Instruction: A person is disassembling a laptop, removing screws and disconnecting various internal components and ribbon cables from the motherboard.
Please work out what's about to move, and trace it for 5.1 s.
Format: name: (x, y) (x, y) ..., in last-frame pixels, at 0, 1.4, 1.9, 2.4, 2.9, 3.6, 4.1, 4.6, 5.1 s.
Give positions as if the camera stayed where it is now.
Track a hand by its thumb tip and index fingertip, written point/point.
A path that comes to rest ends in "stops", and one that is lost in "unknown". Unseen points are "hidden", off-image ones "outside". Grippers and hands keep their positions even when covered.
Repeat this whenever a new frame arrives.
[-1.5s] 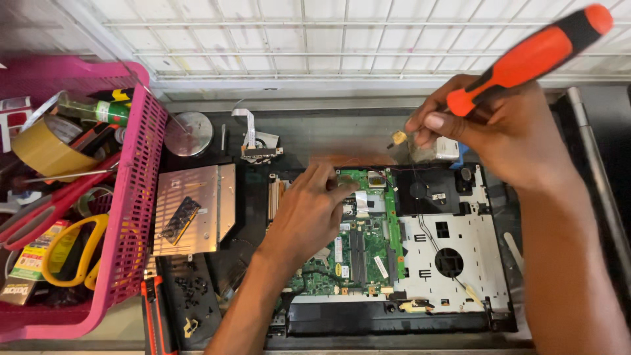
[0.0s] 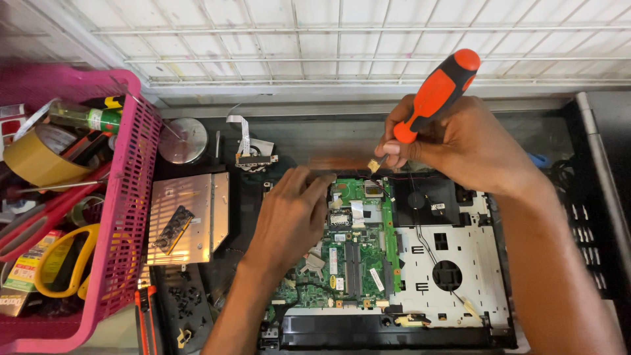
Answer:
orange and black screwdriver: (420, 112) (407, 120) (395, 117) (398, 151) (382, 189) (367, 203) (367, 201) (374, 194) (371, 197)
left hand: (320, 193)/(331, 176) (322, 199)/(342, 185) (318, 195)/(331, 180) (347, 208)/(355, 191) (349, 208)/(359, 206) (343, 225)/(354, 223) (340, 210)/(346, 205) (343, 207)/(347, 204) (351, 215)/(354, 217)
right hand: (386, 152)/(387, 145) (378, 159)/(383, 156) (381, 156)/(378, 159) (406, 177)/(395, 179) (380, 216)/(369, 201) (372, 230)/(364, 214) (371, 226)/(363, 207) (376, 214)/(370, 210) (379, 221)/(376, 219)

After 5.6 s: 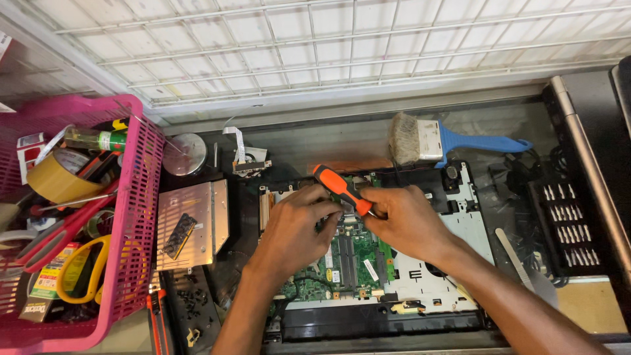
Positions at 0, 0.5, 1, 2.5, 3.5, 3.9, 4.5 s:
orange and black screwdriver: (355, 200) (359, 199) (360, 195) (356, 199) (356, 195) (363, 187) (366, 182)
short white ribbon cable: (349, 215) (347, 209) (348, 206) (349, 212) (352, 213) (354, 208) (357, 200)
left hand: (339, 213)/(344, 211) (337, 217)/(343, 206) (346, 215)/(347, 214) (339, 213)/(344, 210) (340, 215)/(345, 207) (347, 222)/(348, 214) (337, 216)/(361, 211)
right hand: (370, 217)/(362, 211) (373, 215)/(360, 204) (373, 210)/(362, 202) (369, 212)/(354, 192) (365, 215)/(358, 203) (362, 208)/(361, 204) (359, 201)/(356, 198)

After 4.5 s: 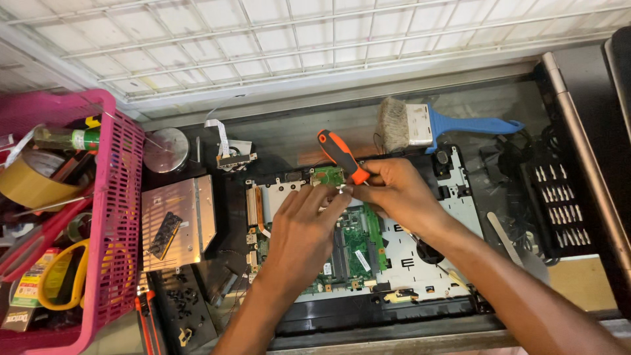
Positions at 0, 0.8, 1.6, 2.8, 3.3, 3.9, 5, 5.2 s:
orange and black screwdriver: (355, 171) (350, 177) (347, 182) (345, 181) (356, 161) (360, 166) (346, 183) (346, 181)
left hand: (326, 208)/(349, 202) (334, 203)/(337, 202) (336, 207)/(341, 200) (332, 228)/(342, 206) (329, 232)/(342, 208) (333, 202)/(336, 193) (328, 195)/(325, 191) (336, 206)/(340, 199)
right hand: (348, 190)/(345, 188) (357, 195)/(359, 196) (355, 199)/(356, 198) (359, 199)/(358, 200) (362, 180)/(360, 174) (357, 190)/(360, 181) (350, 210)/(346, 206) (348, 206)/(349, 206)

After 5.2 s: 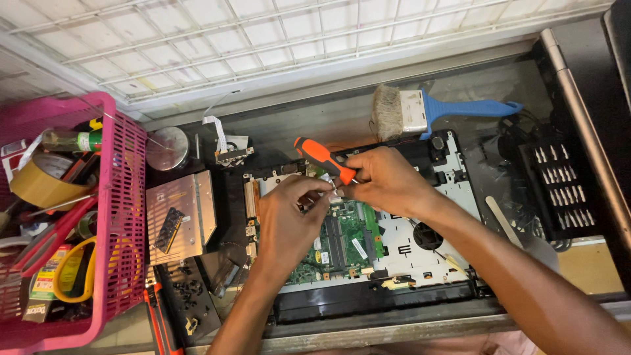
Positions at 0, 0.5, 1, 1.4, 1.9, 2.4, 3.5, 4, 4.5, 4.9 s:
orange and black screwdriver: (339, 171) (345, 165) (347, 160) (346, 159) (346, 161) (339, 168) stops
right hand: (342, 195)/(343, 195) (345, 190)/(343, 189) (350, 178)/(351, 181) (348, 178)/(349, 180) (351, 181)/(350, 180) (352, 179)/(338, 170) (349, 176)/(333, 162) (356, 184)/(364, 182) (348, 175)/(333, 165) (347, 178)/(334, 168)

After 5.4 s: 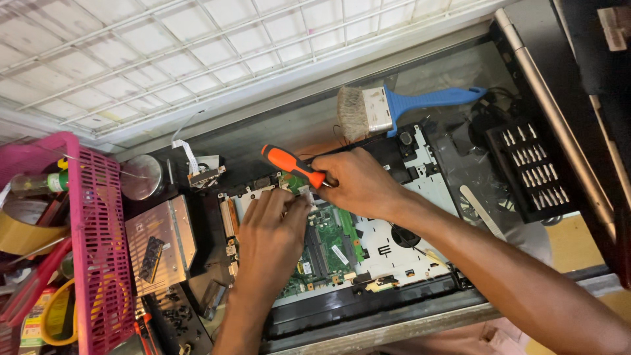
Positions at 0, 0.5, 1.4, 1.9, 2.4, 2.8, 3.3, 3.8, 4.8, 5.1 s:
right hand: (321, 182)/(306, 167) (324, 190)/(331, 187) (323, 188)/(331, 187) (325, 190)/(327, 188) (319, 182)/(303, 167) (318, 183)/(304, 169) (317, 181)/(304, 167) (317, 182)/(304, 165) (327, 183)/(326, 181) (326, 183)/(321, 183)

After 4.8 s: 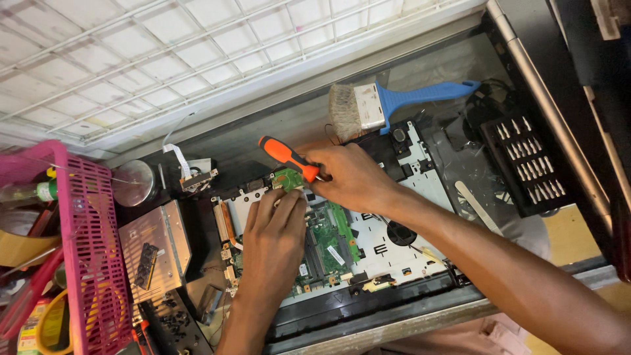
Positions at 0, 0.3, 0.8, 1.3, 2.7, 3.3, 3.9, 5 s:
orange and black screwdriver: (304, 168) (304, 169) (304, 170) (304, 169) (307, 173) (311, 175) (312, 179) (311, 172)
left hand: (300, 210)/(302, 201) (302, 213)/(304, 197) (295, 211)/(299, 197) (298, 204)/(302, 192) (296, 199)/(289, 190) (293, 194)/(292, 191) (297, 210)/(293, 188) (294, 199)/(291, 194)
right hand: (320, 183)/(319, 182) (320, 183)/(314, 183) (318, 182)/(311, 181) (320, 186)/(319, 184) (310, 189)/(319, 183) (321, 194)/(319, 184) (316, 205)/(318, 189) (317, 189)/(318, 180)

